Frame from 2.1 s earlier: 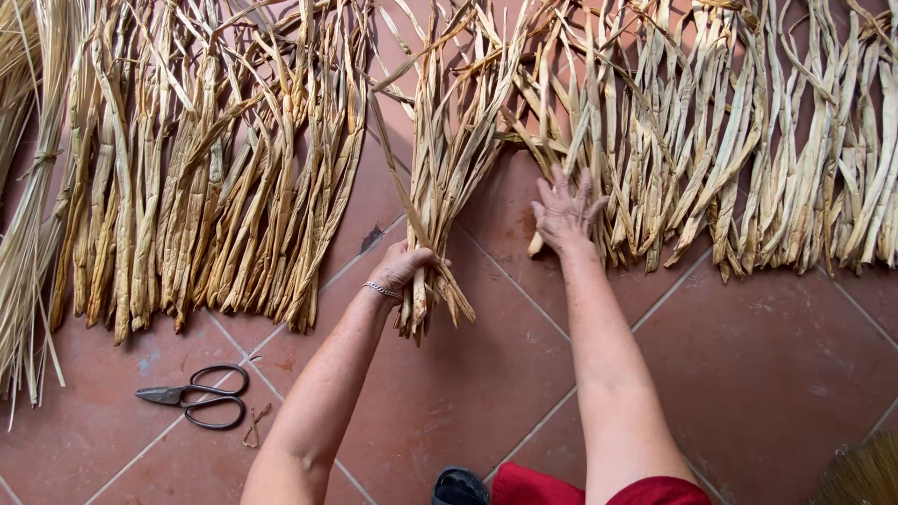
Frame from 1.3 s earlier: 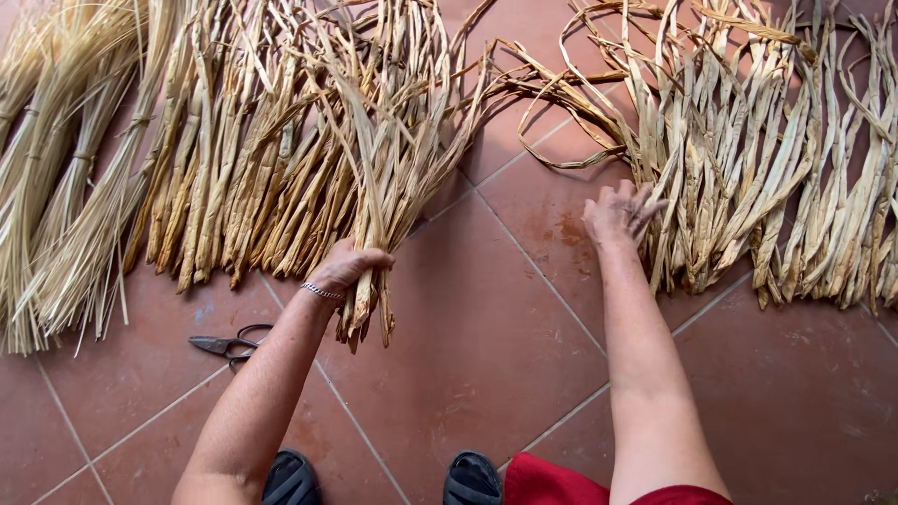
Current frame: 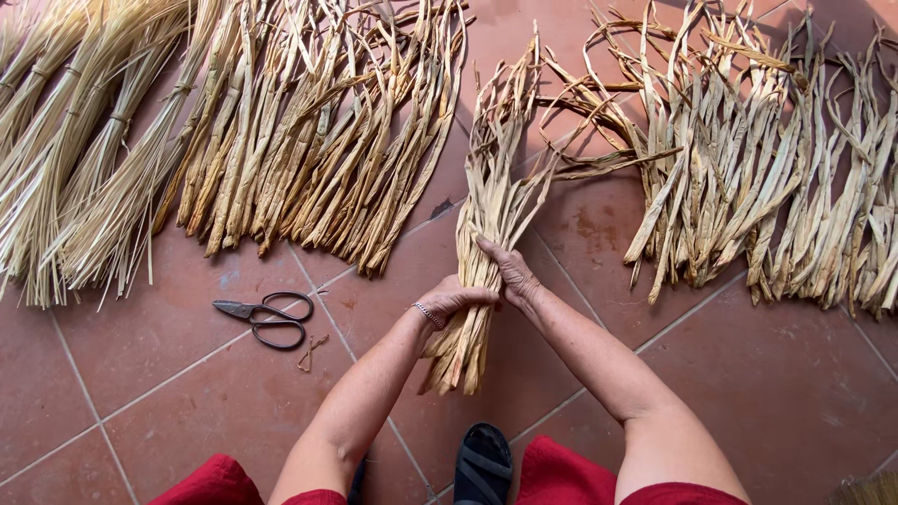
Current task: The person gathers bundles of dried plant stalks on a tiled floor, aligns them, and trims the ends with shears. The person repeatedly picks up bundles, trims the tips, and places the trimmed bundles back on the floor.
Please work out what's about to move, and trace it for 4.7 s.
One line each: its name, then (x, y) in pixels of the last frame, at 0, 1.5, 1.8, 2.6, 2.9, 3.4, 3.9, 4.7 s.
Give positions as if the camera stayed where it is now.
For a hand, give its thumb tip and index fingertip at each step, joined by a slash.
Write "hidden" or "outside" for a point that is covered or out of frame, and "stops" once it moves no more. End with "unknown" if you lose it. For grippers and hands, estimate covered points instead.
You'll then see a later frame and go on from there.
bundle of dried stalks: (488, 224) (469, 151) (483, 166) (480, 185) (484, 186) (485, 193) (495, 190) (485, 175)
left hand: (496, 295)/(496, 285) (467, 209)/(460, 200) (443, 216)/(439, 210) (427, 223)/(420, 215) (438, 249)/(432, 254) (462, 276)/(448, 274) (497, 273)/(483, 275) (383, 231)/(386, 226)
right hand: (480, 238)/(472, 236) (465, 220)/(468, 213) (491, 224)/(490, 223) (512, 238)/(519, 245) (519, 251)/(527, 253) (522, 252)/(532, 244) (523, 252)/(536, 243) (507, 233)/(522, 228)

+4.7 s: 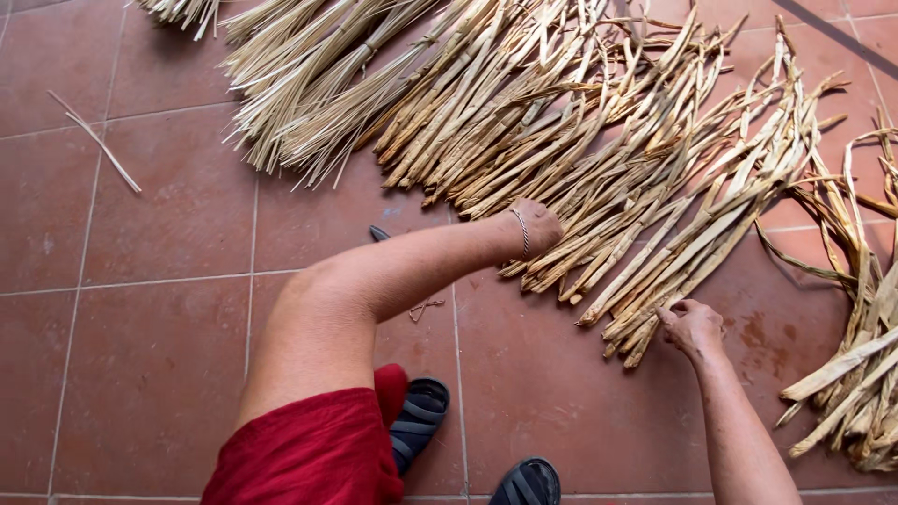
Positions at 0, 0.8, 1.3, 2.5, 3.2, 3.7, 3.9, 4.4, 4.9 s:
bundle of dried stalks: hidden outside outside outside (860, 371) (790, 382) (835, 442) outside outside
left hand: (535, 245)/(540, 241) (519, 256)/(535, 237) (466, 248)/(464, 236) (651, 424)/(648, 408) (741, 393)/(701, 365) (716, 405)/(701, 397) (708, 462)/(696, 449) (745, 500)/(758, 393) outside
right hand: (654, 306)/(672, 307) (661, 416)/(674, 398) (623, 444)/(630, 416) (800, 374)/(836, 372) (748, 406)/(781, 383) (774, 411)/(729, 391) (870, 433)/(757, 366) (848, 400)/(837, 385) outside

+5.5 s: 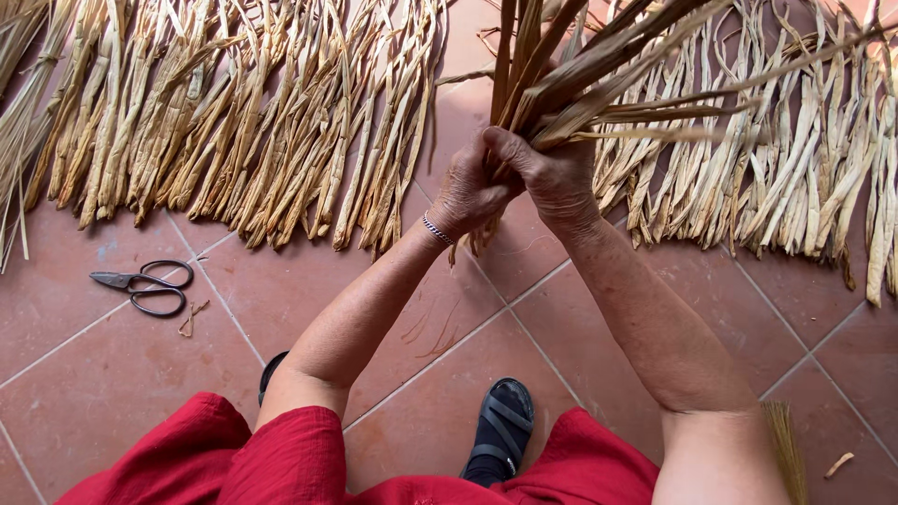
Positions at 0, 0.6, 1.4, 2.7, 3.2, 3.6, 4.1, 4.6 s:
bundle of dried stalks: (540, 112) (541, 122) (535, 203) (479, 95) (458, 128) (453, 152) (444, 160) (454, 163)
left hand: (532, 177)/(509, 135) (525, 169)/(517, 150) (496, 221)/(485, 212) (465, 219)/(465, 218) (455, 225)/(452, 221) (443, 240)/(437, 233) (398, 215)/(398, 220) (393, 238)/(389, 223)
right hand: (496, 140)/(510, 116) (503, 156)/(508, 144) (502, 231)/(498, 229) (539, 17)/(564, 11) (465, 206)/(465, 219) (447, 231)/(452, 233) (467, 234)/(472, 232) (474, 230)/(489, 235)

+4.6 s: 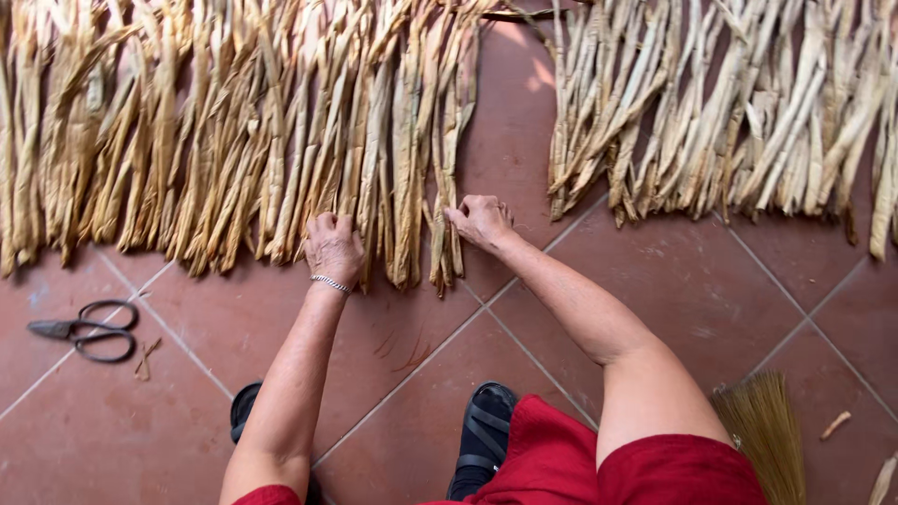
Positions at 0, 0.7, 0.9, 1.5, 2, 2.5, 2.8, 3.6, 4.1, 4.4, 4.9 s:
bundle of dried stalks: (596, 105) (598, 107) (601, 105) (565, 123) (511, 147) (508, 145) (511, 160) (537, 173) (819, 100) (604, 144) (532, 166)
left hand: (357, 232)/(350, 216) (446, 255)/(443, 220) (441, 255)/(439, 221) (488, 225)/(470, 194) (515, 211)/(512, 210) (507, 212)/(501, 209) (511, 221)/(504, 221) (508, 277)/(490, 222) (457, 240)/(446, 198) (489, 196)/(488, 180) (530, 260)/(526, 243)
right hand: (446, 212)/(462, 214) (541, 152)/(629, 129) (569, 151)/(626, 129) (561, 175)/(570, 168) (544, 197)/(551, 201) (521, 233)/(522, 212) (512, 229)/(510, 234) (519, 177)/(520, 174) (844, 31)/(865, 19) (573, 139)/(569, 138) (532, 158)/(515, 151)

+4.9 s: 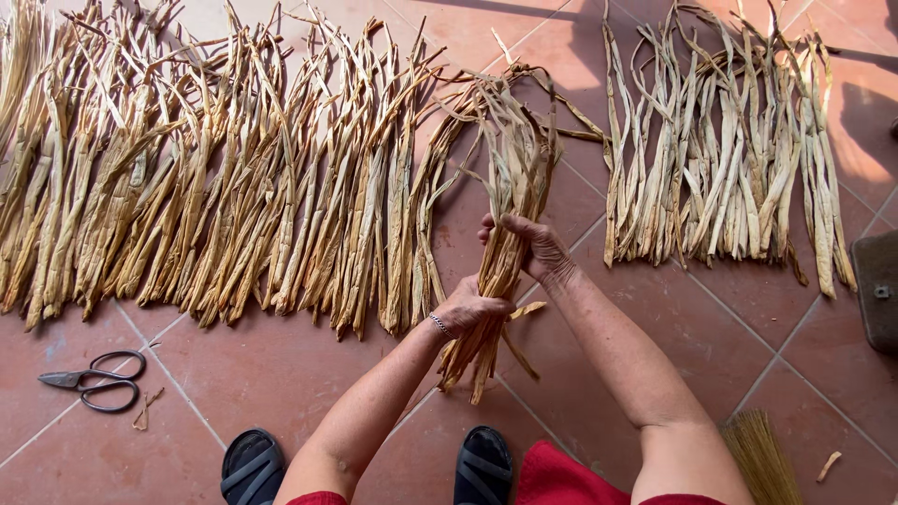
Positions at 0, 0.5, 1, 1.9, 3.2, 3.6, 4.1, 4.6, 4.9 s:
bundle of dried stalks: (508, 224) (586, 148) (596, 172) (541, 159) (14, 287) outside outside outside outside
black metal shears: (94, 380) (94, 380) (94, 380) (94, 380) (94, 380) (94, 380) (94, 380) (119, 354) (163, 377)
left hand: (512, 307)/(508, 293) (539, 280)/(538, 244) (550, 270)/(533, 159) (543, 206)/(539, 199) (37, 232)/(46, 233) (91, 503)/outside outside outside outside
right hand: (505, 216)/(492, 212) (552, 177)/(561, 128) (542, 206)/(572, 139) (528, 160)/(541, 116) (318, 237)/(315, 239) (317, 359)/(318, 349) (186, 334)/(175, 332) (203, 339)/(188, 316) (231, 362)/(240, 337)

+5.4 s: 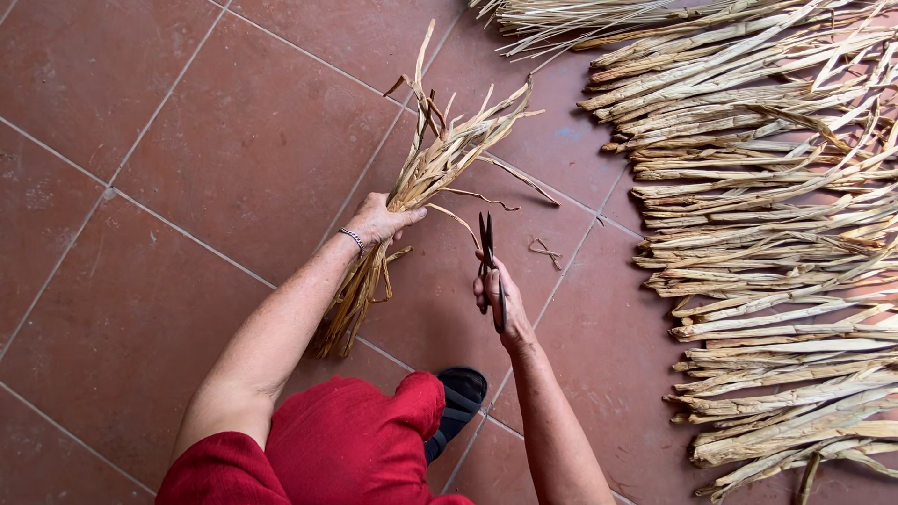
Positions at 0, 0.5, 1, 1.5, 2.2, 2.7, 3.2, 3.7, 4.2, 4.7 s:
bundle of dried stalks: (400, 203) (398, 205) (376, 193) (374, 195) (404, 214) (408, 211) (411, 216) (409, 216) (413, 225) (413, 216)
black metal shears: (490, 269) (510, 261) (453, 336) (479, 319) (511, 245) (525, 252) (514, 243) (578, 239) (583, 227) (591, 238)
left hand: (423, 214)/(411, 217) (420, 217)/(408, 219) (399, 204)/(387, 207) (397, 210)/(383, 211) (420, 225)/(412, 209) (403, 223)/(408, 209) (408, 229)/(409, 216) (398, 220)/(400, 209) (400, 229)/(399, 217) (395, 213)/(394, 207)
right hand: (493, 267)/(480, 254) (521, 252)/(496, 249) (482, 316)/(443, 318) (502, 298)/(464, 304) (492, 243)/(520, 215) (514, 241)/(525, 230) (501, 232)/(519, 218) (572, 226)/(560, 222) (569, 208)/(565, 210) (585, 215)/(567, 223)

